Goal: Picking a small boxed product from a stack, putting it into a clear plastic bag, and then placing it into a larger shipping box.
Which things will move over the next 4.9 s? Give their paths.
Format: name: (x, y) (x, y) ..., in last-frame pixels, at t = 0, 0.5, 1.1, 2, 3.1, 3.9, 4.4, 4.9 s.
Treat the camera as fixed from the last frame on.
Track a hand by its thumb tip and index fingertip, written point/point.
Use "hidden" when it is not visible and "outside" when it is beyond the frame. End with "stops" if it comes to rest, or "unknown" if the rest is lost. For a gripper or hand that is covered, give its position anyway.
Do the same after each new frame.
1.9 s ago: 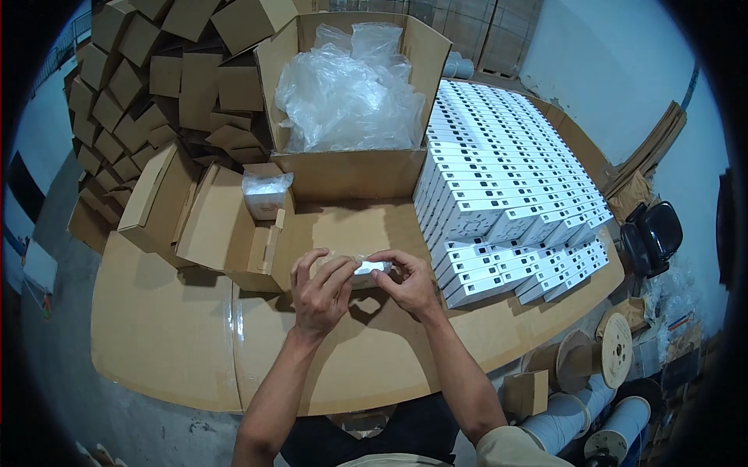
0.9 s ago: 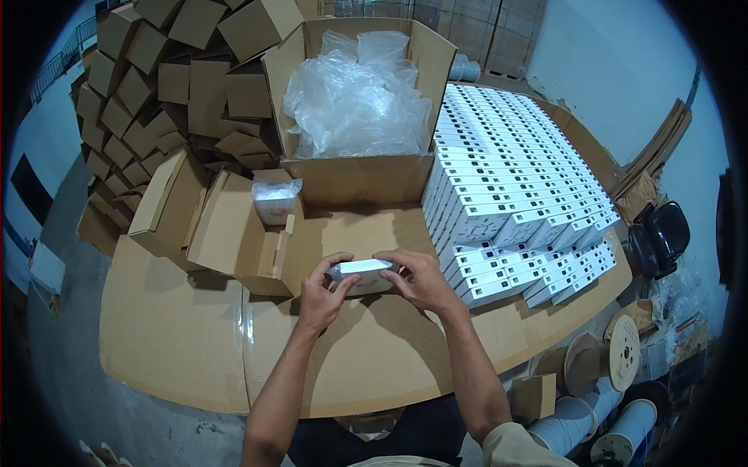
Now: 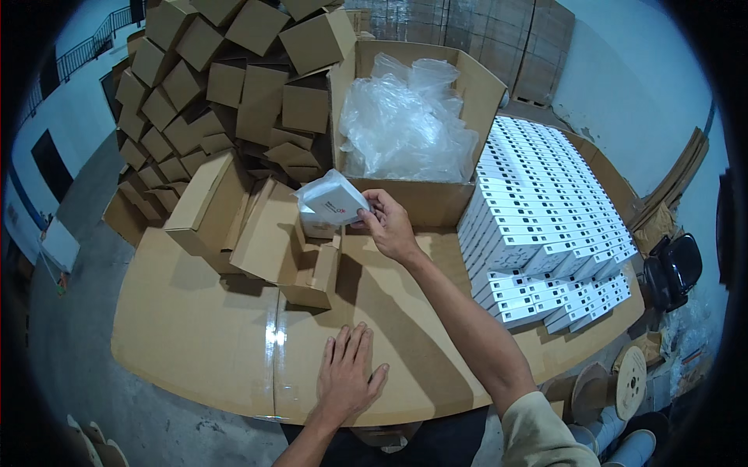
small white box in a clear plastic bag: (333, 200) (318, 208) (313, 218) (327, 217) stops
small white box with a red logo: hidden hidden hidden hidden (618, 270) (616, 290) (509, 282) (413, 267)
left hand: (385, 368)/(366, 331) (385, 366)/(367, 331) (385, 366)/(366, 331) (366, 364)/(356, 328) (371, 358)/(355, 325) (361, 360)/(353, 327) (379, 339)/(373, 309) (373, 283)/(370, 272)
right hand: (361, 209)/(359, 198) (336, 207)/(337, 198) (328, 220)/(330, 211) (534, 261)/(543, 239) (620, 276)/(626, 257) (614, 300)/(619, 284) (510, 297)/(513, 274) (415, 279)/(420, 261)

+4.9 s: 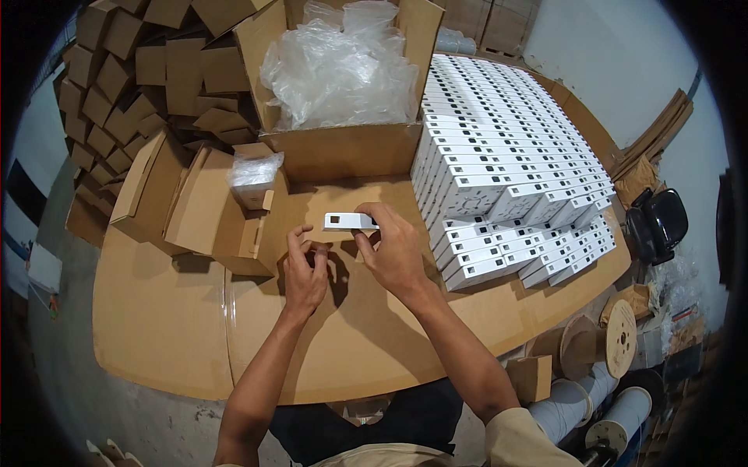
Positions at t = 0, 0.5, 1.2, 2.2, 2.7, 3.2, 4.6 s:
clear plastic bag: hidden hidden hidden hidden (351, 24) outside (343, 269)
left hand: (317, 244)/(314, 233) (318, 223)/(317, 209) (328, 241)/(325, 219) (348, 81)/(346, 66) (346, 28)/(340, 13) outside (303, 245)/(310, 252)
right hand: (358, 236)/(361, 215) (366, 228)/(361, 216) (371, 238)/(376, 212) (375, 247)/(381, 229) (370, 249)/(377, 231) (369, 248)/(376, 229) (374, 289)/(382, 286)

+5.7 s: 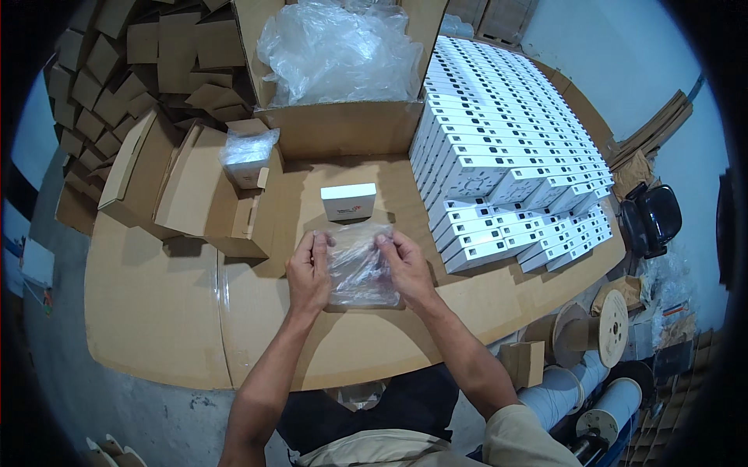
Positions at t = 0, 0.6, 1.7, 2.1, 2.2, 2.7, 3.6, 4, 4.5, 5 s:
small white box with a red logo: (348, 201) (348, 201) (348, 201) (348, 201) (348, 201) (348, 201) (348, 201) (348, 201) (349, 198) (373, 167)
clear plastic bag: (358, 267) (370, 248) (354, 266) (351, 269) (353, 276) (345, 261) (346, 272) (350, 256) (343, 251) (341, 248)
left hand: (318, 233)/(326, 245) (330, 269)/(327, 274) (356, 277)/(352, 258) (355, 273)/(347, 255) (357, 275)/(348, 257) (362, 287)/(347, 254) (361, 298)/(353, 252) (359, 291)/(347, 250) (353, 285)/(338, 244) (352, 284)/(336, 244)
right hand: (373, 240)/(368, 245) (404, 223)/(397, 229) (362, 242)/(363, 231) (355, 260)/(358, 250) (354, 264)/(355, 252) (350, 258)/(342, 239) (333, 263)/(330, 252) (384, 200)/(371, 182) (374, 210)/(369, 187) (390, 190)/(402, 182)

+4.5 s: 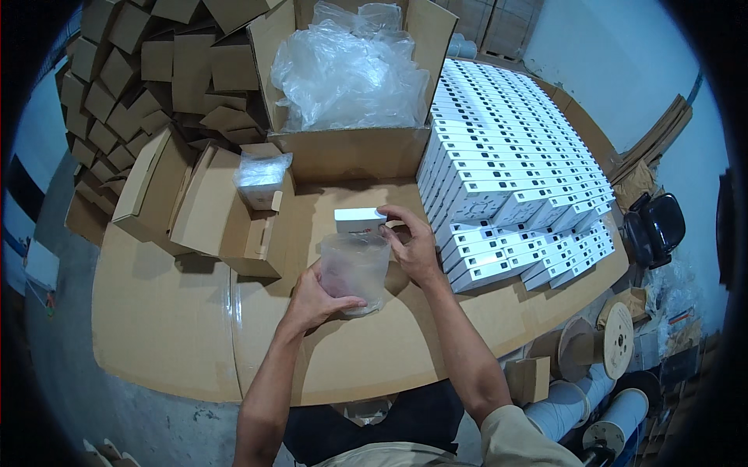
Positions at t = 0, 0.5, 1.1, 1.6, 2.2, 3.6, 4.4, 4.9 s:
small white box with a red logo: (360, 221) (384, 191) (367, 220) (361, 248) (349, 249) (351, 255) (350, 265) (350, 265)
clear plastic bag: (354, 272) (352, 269) (351, 272) (357, 277) (352, 272) (351, 253) (349, 261) (349, 262)
left hand: (364, 305)/(349, 265) (363, 304)/(347, 265) (362, 301)/(347, 263) (362, 289)/(348, 257) (331, 251)/(335, 247) (344, 257)/(333, 232) (337, 262)/(328, 264) (335, 257)/(323, 260)
right hand: (384, 233)/(379, 210) (400, 214)/(411, 206) (397, 222)/(402, 214) (384, 234)/(385, 223) (380, 238)/(378, 236) (362, 259)/(363, 235) (369, 258)/(379, 259) (377, 256)/(377, 243)

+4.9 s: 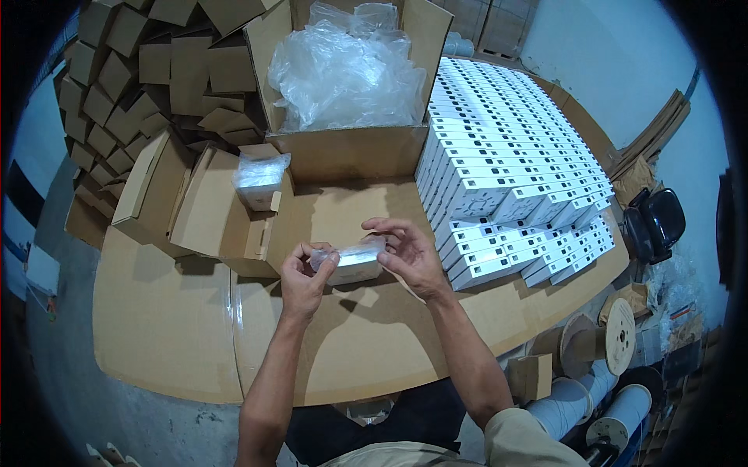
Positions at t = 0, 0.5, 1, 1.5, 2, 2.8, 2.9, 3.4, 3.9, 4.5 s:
small white box with a red logo: (353, 264) (356, 264) (355, 263) (364, 262) (352, 263) (367, 243) (365, 230) (280, 163) (263, 175) (263, 194)
clear plastic bag: (352, 260) (355, 260) (355, 260) (363, 263) (350, 264) (364, 243) (362, 230) (277, 161) (260, 175) (260, 190)
left hand: (338, 255)/(325, 259) (337, 254)/(324, 257) (336, 270)/(330, 265) (353, 269)/(351, 254) (350, 266)/(341, 247) (348, 290)/(325, 256) (349, 303)/(326, 267) stops
right hand: (380, 254)/(379, 241) (377, 262)/(367, 250) (379, 262)/(368, 247) (376, 261)/(369, 248) (378, 260)/(371, 245) (383, 243)/(384, 231) (385, 232)/(386, 220) (309, 173)/(306, 162) (284, 172)/(282, 159) (277, 190)/(279, 182)

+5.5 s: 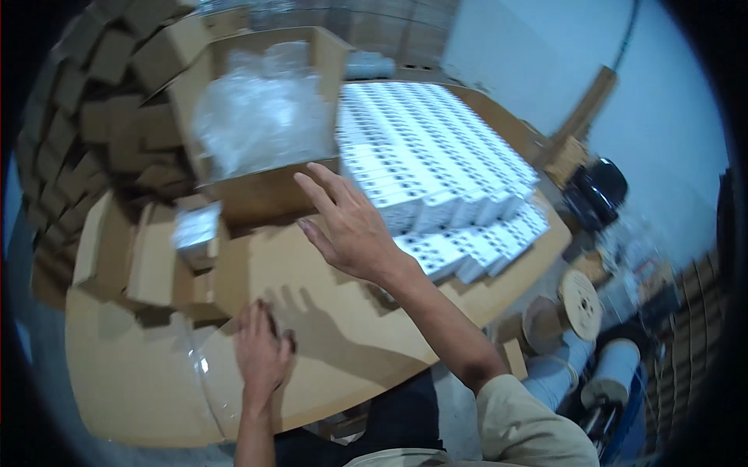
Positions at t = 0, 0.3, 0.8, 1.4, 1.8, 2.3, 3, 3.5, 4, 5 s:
small white box with a red logo: hidden hidden (523, 196) (516, 215) (509, 219) (345, 266) (280, 251) (287, 251) stops
left hand: (288, 336)/(265, 306) (276, 335)/(258, 306) (282, 331)/(257, 305) (267, 333)/(252, 305) (274, 336)/(258, 307) (289, 312)/(283, 294) (265, 264)/(256, 249) (275, 265)/(266, 246) (276, 268)/(266, 249) (262, 120)/(255, 111)
right hand: (306, 222)/(306, 173) (441, 189)/(454, 155) (518, 205)/(520, 185) (528, 225)/(528, 207) (518, 230)/(517, 212) (370, 276)/(356, 254) (299, 261)/(295, 246) (306, 258)/(310, 231) (307, 264)/(310, 235) (321, 273)/(325, 253)

